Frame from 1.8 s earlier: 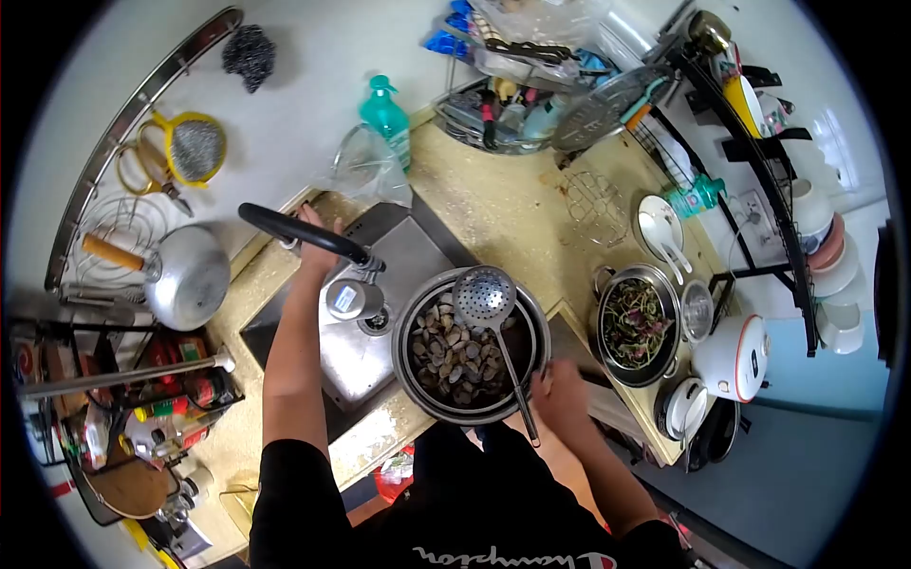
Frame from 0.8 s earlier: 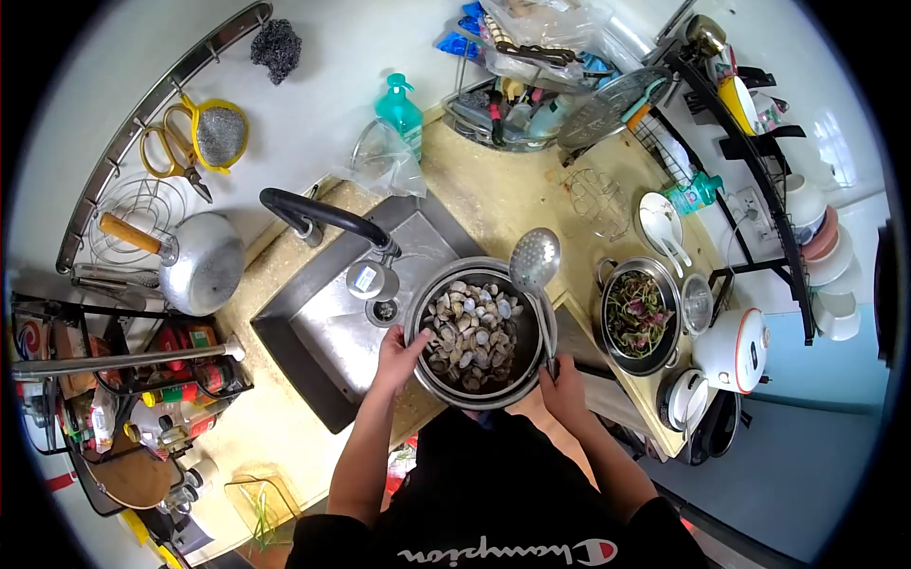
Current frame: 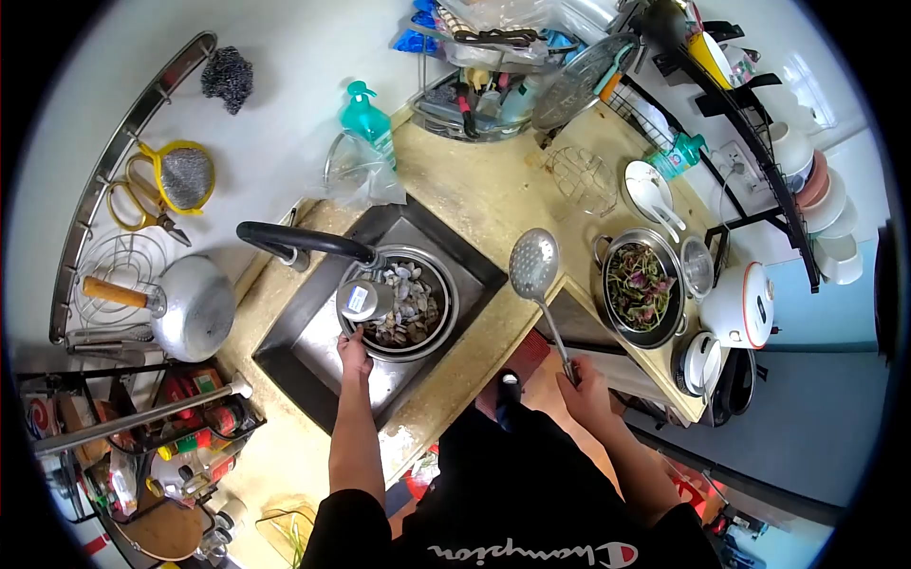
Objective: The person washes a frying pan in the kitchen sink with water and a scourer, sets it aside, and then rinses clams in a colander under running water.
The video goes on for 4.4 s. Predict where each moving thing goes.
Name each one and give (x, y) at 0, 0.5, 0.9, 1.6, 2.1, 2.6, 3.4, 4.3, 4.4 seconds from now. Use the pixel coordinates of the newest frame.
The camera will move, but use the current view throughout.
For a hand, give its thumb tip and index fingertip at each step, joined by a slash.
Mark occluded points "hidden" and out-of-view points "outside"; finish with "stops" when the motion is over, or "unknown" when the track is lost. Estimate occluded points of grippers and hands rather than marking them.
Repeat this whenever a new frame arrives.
steel skimmer ladle: (541, 296) (533, 315) (591, 244) (692, 229) (686, 244) (483, 322) (390, 321) (477, 273) (522, 254)
left hand: (361, 326)/(358, 323) (384, 329)/(377, 331) (380, 353)/(361, 342) (407, 406)/(398, 399) (454, 376)/(442, 366) (464, 414)/(451, 406) (429, 473)/(420, 469) (446, 433)/(437, 423) (450, 427)/(443, 417)
right hand: (561, 374)/(574, 366) (560, 389)/(570, 379) (609, 338)/(616, 318) (694, 293)/(697, 290) (691, 304)/(694, 299) (550, 347)/(540, 340) (489, 318)/(468, 304) (545, 320)/(539, 303) (575, 320)/(571, 308)

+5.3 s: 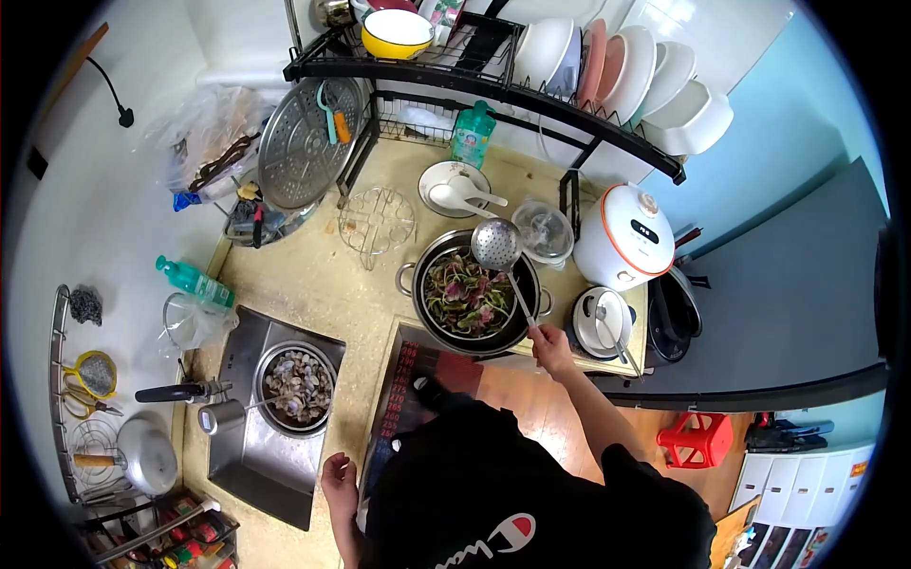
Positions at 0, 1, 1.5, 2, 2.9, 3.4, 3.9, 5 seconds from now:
steel skimmer ladle: (507, 269) (459, 303) (459, 303) (459, 303) hidden hidden hidden hidden
left hand: (352, 465)/(344, 456) (354, 520)/(347, 517) (364, 547)/(355, 544) (356, 538)/(347, 537) (381, 533)/(373, 533) (380, 533)/(374, 533) (378, 534)/(371, 533) (372, 531)/(365, 530)
right hand: (532, 326)/(531, 340) (385, 419)/(384, 409) (293, 411)/(290, 401) (281, 395)/(283, 390) (316, 365)/(314, 356) (328, 368)/(326, 359) stops

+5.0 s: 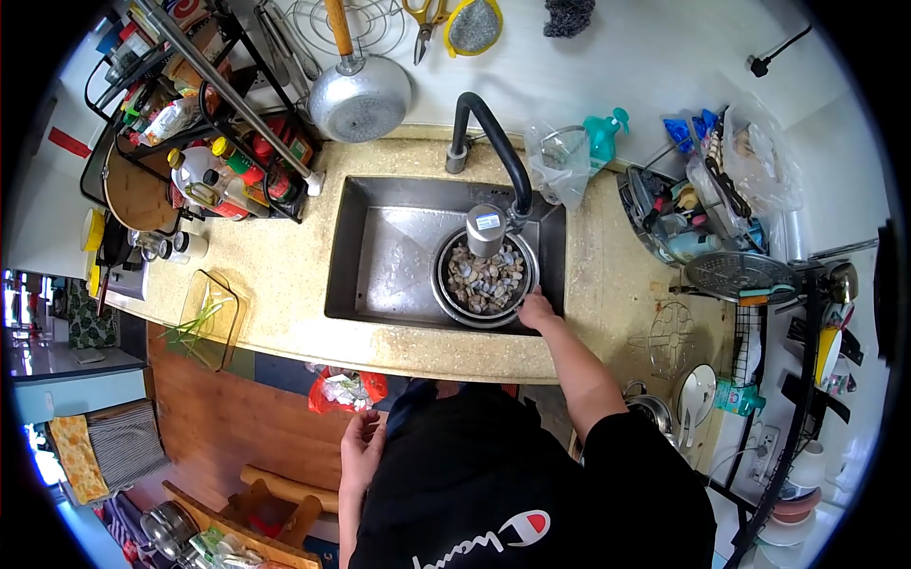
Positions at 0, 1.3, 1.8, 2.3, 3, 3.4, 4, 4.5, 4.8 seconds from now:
right hand: (521, 308)/(527, 300) (523, 307)/(525, 300) (519, 304)/(522, 300) (509, 299)/(514, 294) (480, 250)/(472, 261) (466, 243)/(460, 262) (470, 244)/(467, 248) (477, 235)/(471, 242) (475, 235)/(470, 243)

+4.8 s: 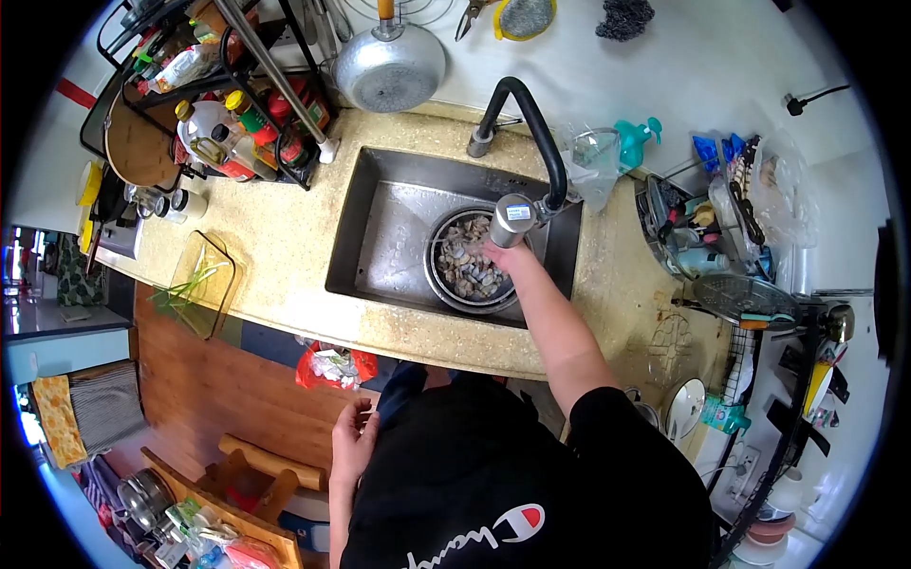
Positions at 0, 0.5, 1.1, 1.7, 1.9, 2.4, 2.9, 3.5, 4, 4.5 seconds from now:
left hand: (376, 415)/(370, 402) (375, 414)/(369, 402) (374, 410)/(369, 398) (372, 412)/(367, 401) (376, 416)/(372, 406) (379, 415)/(374, 405) (387, 380)/(381, 367) (384, 384)/(378, 371) (375, 385)/(369, 373) (377, 385)/(372, 372)
right hand: (490, 223)/(483, 230) (489, 227)/(483, 232) (505, 221)/(491, 228) (486, 257)/(485, 256) (518, 276)/(523, 269) (523, 237)/(527, 225) (524, 275)/(531, 264) (513, 259)/(523, 251) (507, 264)/(521, 258) (507, 267)/(520, 255)

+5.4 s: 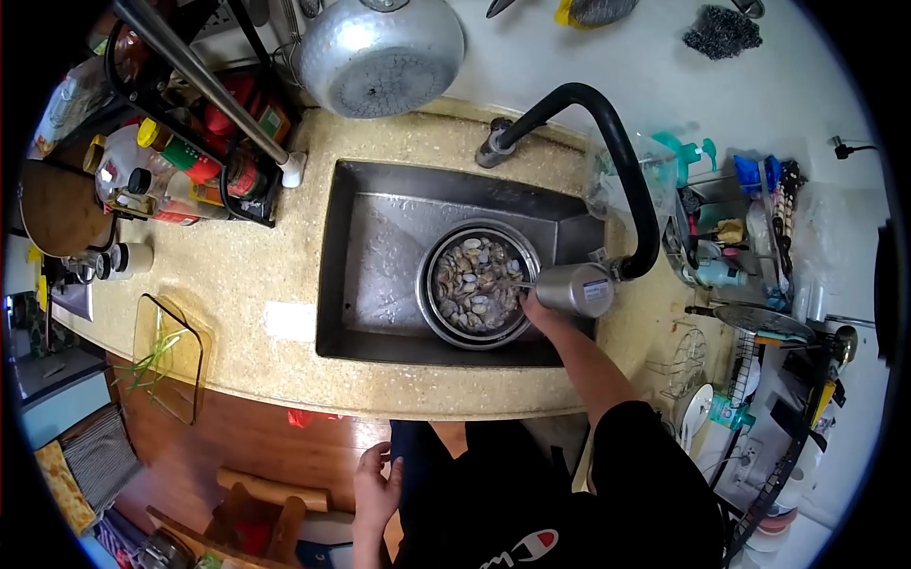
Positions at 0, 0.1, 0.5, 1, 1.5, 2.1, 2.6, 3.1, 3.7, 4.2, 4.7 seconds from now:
left hand: (399, 461)/(389, 447) (401, 459)/(391, 445) (408, 436)/(397, 420) (407, 445)/(396, 430) (400, 452)/(389, 437) (402, 450)/(391, 435) (407, 447)/(395, 431) (398, 454)/(386, 439) (405, 441)/(396, 424) (408, 411)/(399, 394) (408, 430)/(399, 414)
right hand: (518, 296)/(534, 278) (517, 290)/(535, 268) (524, 284)/(531, 273) (521, 302)/(523, 305) (528, 279)/(531, 284) (527, 290)/(533, 276) (513, 290)/(519, 282) (502, 298)/(504, 289) (514, 289)/(520, 277) (528, 292)/(519, 288) (531, 311)/(530, 304)

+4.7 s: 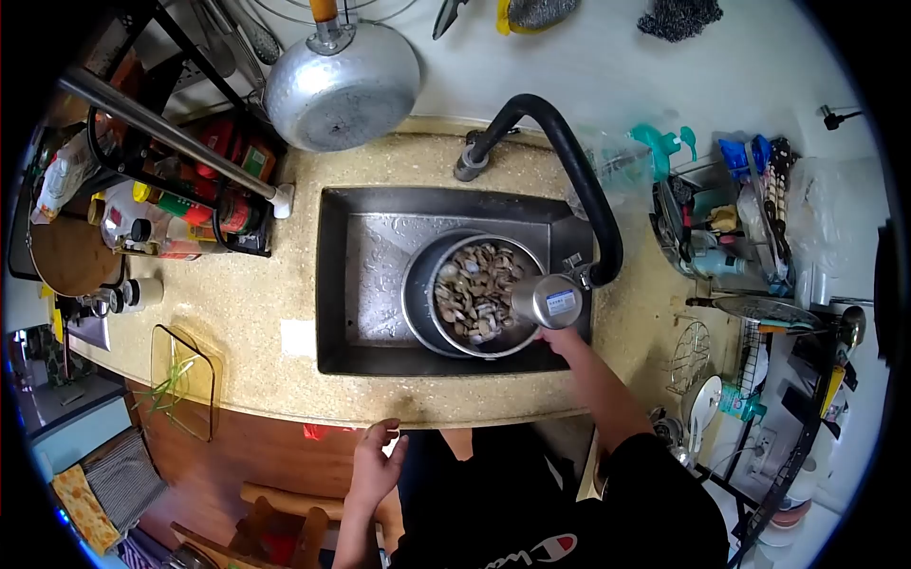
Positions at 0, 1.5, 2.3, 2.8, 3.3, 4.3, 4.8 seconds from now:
steel colander of clams: (487, 296) (468, 292) (473, 294) (464, 293) (466, 291) (473, 298) (466, 292)
left hand: (404, 439)/(395, 424) (411, 316)/(407, 303) (420, 310)/(416, 301) (421, 312)/(417, 303) (427, 317)/(420, 302) (418, 307)/(412, 288) (421, 299)/(420, 299)
right hand: (526, 317)/(524, 310) (523, 293)/(518, 293) (524, 314)/(520, 314) (532, 279)/(528, 277) (516, 293)/(516, 293) (527, 308)/(526, 311) (511, 289)/(513, 287)

